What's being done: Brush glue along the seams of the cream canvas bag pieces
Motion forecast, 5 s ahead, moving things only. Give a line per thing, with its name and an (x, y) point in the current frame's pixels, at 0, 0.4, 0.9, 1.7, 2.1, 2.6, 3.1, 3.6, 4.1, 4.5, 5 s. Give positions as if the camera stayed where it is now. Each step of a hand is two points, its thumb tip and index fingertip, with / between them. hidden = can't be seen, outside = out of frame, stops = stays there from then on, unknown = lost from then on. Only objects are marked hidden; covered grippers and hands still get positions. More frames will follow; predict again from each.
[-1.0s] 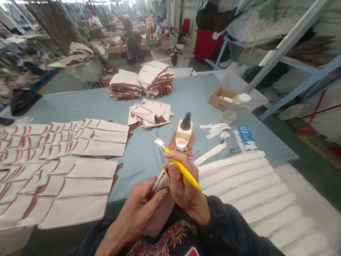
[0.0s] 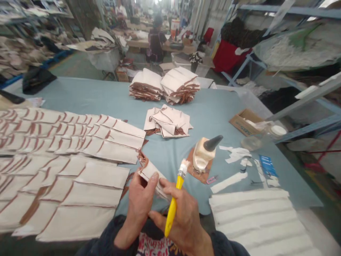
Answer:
cream canvas bag piece with brown lining: (153, 176) (178, 185) (191, 200) (192, 206) (184, 192) (182, 190) (180, 180) (179, 178) (178, 174) (175, 181) (183, 186)
yellow-handled glue brush: (176, 196) (204, 183) (216, 193) (261, 205) (252, 235) (241, 251) (234, 248) (235, 195) (223, 203) (234, 206) (245, 207)
left hand: (157, 174)/(153, 172) (162, 184)/(162, 188) (170, 196)/(173, 191) (169, 210)/(174, 220) (167, 210)/(176, 224) (168, 206)/(177, 221) (168, 203)/(177, 213) (168, 197)/(174, 210) (168, 197)/(174, 211) (169, 199)/(175, 213) (172, 194)/(177, 196)
right hand: (154, 209)/(165, 191) (193, 186)/(189, 184) (205, 195)/(202, 195) (277, 207)/(236, 192) (244, 219)/(224, 222) (234, 253)/(217, 253) (226, 245)/(211, 248) (241, 183)/(225, 196) (221, 188)/(208, 198) (226, 200)/(214, 206) (246, 194)/(229, 205)

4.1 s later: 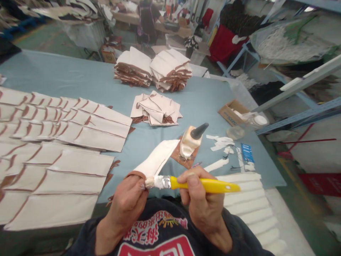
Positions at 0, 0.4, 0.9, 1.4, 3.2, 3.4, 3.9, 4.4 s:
cream canvas bag piece with brown lining: (156, 159) (152, 166) (160, 171) (166, 195) (169, 187) (168, 182) (158, 210) (159, 186)
yellow-handled glue brush: (192, 184) (201, 187) (210, 187) (207, 177) hidden (194, 237) (180, 180) (194, 149)
left hand: (143, 182)/(148, 194) (143, 184)/(149, 196) (147, 179)/(153, 180) (154, 193)/(157, 183) (151, 191)/(149, 184) (154, 192)/(155, 179) (153, 199)/(157, 185) (148, 204)/(151, 198)
right hand: (191, 171)/(178, 181) (194, 181)/(183, 187) (212, 174)/(196, 186) (202, 171)/(185, 176) unknown

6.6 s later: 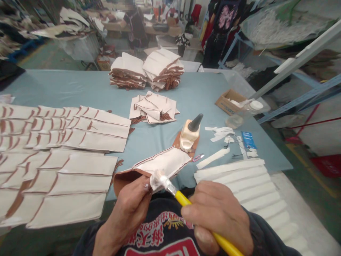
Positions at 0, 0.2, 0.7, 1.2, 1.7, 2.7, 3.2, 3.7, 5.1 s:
cream canvas bag piece with brown lining: (157, 167) (159, 167) (161, 182) (161, 182) (161, 179) (153, 169) (151, 168) (155, 162) (135, 164)
yellow-handled glue brush: (193, 210) (180, 216) (192, 173) (186, 169) (196, 161) (172, 148) (177, 137) (179, 139) (163, 153)
left hand: (149, 187)/(160, 189) (151, 185)/(160, 190) (157, 179)/(163, 178) (154, 176)/(160, 175) (152, 173)/(157, 172) (152, 164)/(157, 160) (165, 173)/(173, 177) (156, 168)/(162, 167) (129, 149)/(134, 143)
right hand: (188, 240)/(174, 223) (182, 232)/(169, 221) (184, 171)/(175, 177) (183, 167)/(175, 173) (185, 160)/(177, 164) (168, 146)/(163, 144) (175, 136)/(168, 139) (179, 135)/(172, 136) (153, 157)/(157, 160)

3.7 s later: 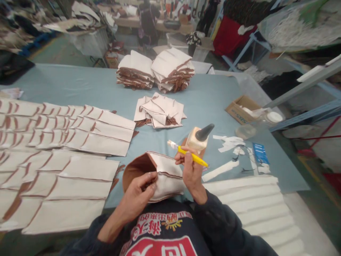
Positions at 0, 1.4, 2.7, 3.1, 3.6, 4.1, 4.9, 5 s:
cream canvas bag piece with brown lining: (159, 178) (137, 184) (146, 160) (143, 169) (139, 167) (141, 173) (146, 170) (147, 169)
yellow-handled glue brush: (188, 154) (170, 172) (175, 179) (161, 202) (159, 203) (169, 210) (170, 226) (188, 214)
left hand: (160, 186)/(166, 184) (132, 169)/(138, 158) (143, 177)/(143, 192) (138, 178)/(141, 193) (137, 183)/(142, 195) (137, 185)/(145, 194) (140, 187)/(149, 194) (141, 186)/(150, 192)
right hand: (188, 150)/(179, 148) (158, 177)/(162, 179) (180, 172)/(166, 178) (160, 200)/(147, 200) (164, 202)/(150, 206) (167, 207)/(156, 216) (172, 221)/(156, 234) (178, 210)/(164, 218)

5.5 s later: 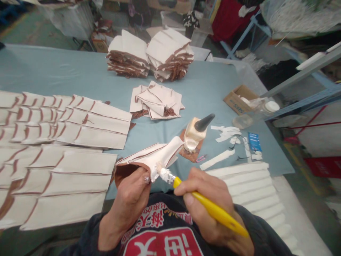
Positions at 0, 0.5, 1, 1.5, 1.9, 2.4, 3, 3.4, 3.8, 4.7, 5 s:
cream canvas bag piece with brown lining: (152, 159) (158, 158) (155, 159) (156, 167) (147, 173) (153, 181) (172, 210) (175, 207) (169, 199) (176, 224) (165, 197)
yellow-handled glue brush: (198, 198) (194, 179) (183, 167) (193, 192) (208, 208) (205, 237) (200, 193) (192, 179) (196, 186) (188, 181) (225, 154)
left hand: (147, 177)/(155, 184) (151, 175)/(158, 183) (157, 174)/(165, 175) (151, 180)/(158, 177) (149, 187)/(156, 186) (152, 195)/(163, 194) (160, 200)/(154, 193) (158, 205)/(163, 187) (159, 198)/(160, 185) (163, 215)/(166, 194) (150, 195)/(150, 185)
right hand: (191, 196)/(180, 204) (195, 171)/(186, 178) (196, 159)/(181, 164) (204, 182)/(187, 188) (212, 202)/(194, 203) (200, 226)/(186, 229) (215, 174)/(192, 184) (199, 157)/(184, 172) (192, 173)/(179, 182) (179, 181)/(174, 185) (228, 147)/(219, 151)

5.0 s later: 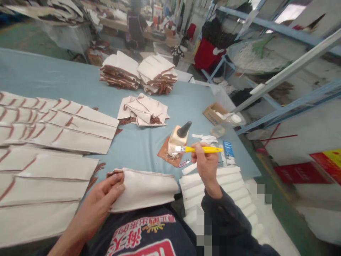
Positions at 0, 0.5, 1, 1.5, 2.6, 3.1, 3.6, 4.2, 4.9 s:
cream canvas bag piece with brown lining: (144, 190) (138, 180) (138, 180) (138, 177) (139, 176) (137, 177) (134, 183) (141, 191) (144, 201)
yellow-handled glue brush: (196, 149) (188, 153) (182, 151) (187, 154) (190, 158) (167, 160) (164, 161) (158, 162) (172, 170)
left hand: (130, 186)/(131, 181) (129, 179)/(123, 180) (137, 180)/(132, 188) (138, 180)/(139, 179) (136, 174)/(139, 175) (126, 172)/(135, 168) (123, 177)/(127, 179) (127, 185)/(133, 183) (126, 197)/(134, 186)
right hand: (197, 143)/(193, 149) (190, 147)/(186, 153) (179, 148)/(180, 151) (188, 149)/(185, 153) (189, 157)/(186, 156) (169, 153)/(164, 159) (167, 159)/(160, 160) (161, 157)/(155, 159) (175, 169)/(166, 169)

